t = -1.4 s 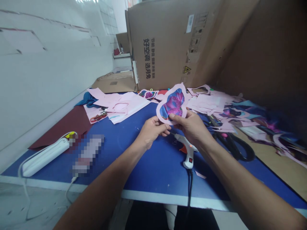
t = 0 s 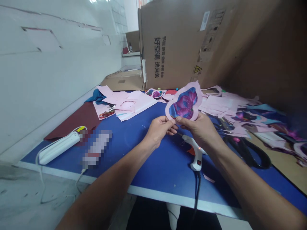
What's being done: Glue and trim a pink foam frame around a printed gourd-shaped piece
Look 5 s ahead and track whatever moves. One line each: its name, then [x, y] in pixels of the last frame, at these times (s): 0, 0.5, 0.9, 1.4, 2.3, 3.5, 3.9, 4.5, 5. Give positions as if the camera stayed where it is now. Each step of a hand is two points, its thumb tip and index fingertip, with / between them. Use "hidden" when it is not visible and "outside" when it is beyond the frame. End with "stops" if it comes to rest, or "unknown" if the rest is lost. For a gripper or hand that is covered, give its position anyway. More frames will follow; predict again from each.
pink-framed gourd-shaped printed piece: [185, 104] [185, 104] [179, 101] [180, 100] stops

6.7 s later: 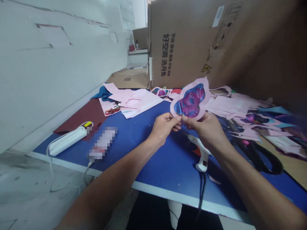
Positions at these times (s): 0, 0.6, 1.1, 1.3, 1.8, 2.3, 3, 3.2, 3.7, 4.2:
pink-framed gourd-shaped printed piece: [191, 102] [189, 99] [188, 98] [190, 100] [188, 99] [187, 101] stops

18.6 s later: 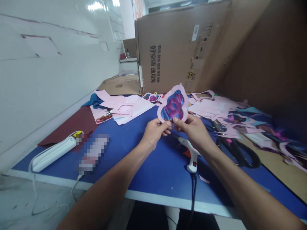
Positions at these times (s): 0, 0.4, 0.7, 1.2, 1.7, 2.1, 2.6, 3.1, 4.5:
pink-framed gourd-shaped printed piece: [174, 106] [173, 107] [173, 106] [176, 104] [176, 104] [173, 106] [174, 106] [174, 107] [159, 113]
left hand: [171, 122]/[169, 125] [172, 125]/[170, 124] [173, 126]/[170, 122] [173, 123]/[171, 121] [171, 121]/[170, 124] [173, 122]/[170, 123] [171, 120]/[168, 121] [165, 115]/[161, 119] [168, 117]/[164, 117]
right hand: [171, 119]/[175, 122] [174, 116]/[175, 120] [174, 116]/[175, 119] [177, 113]/[179, 118] [177, 114]/[178, 117] [175, 115]/[176, 118] [177, 115]/[180, 119] [174, 117]/[177, 118] [175, 117]/[175, 110]

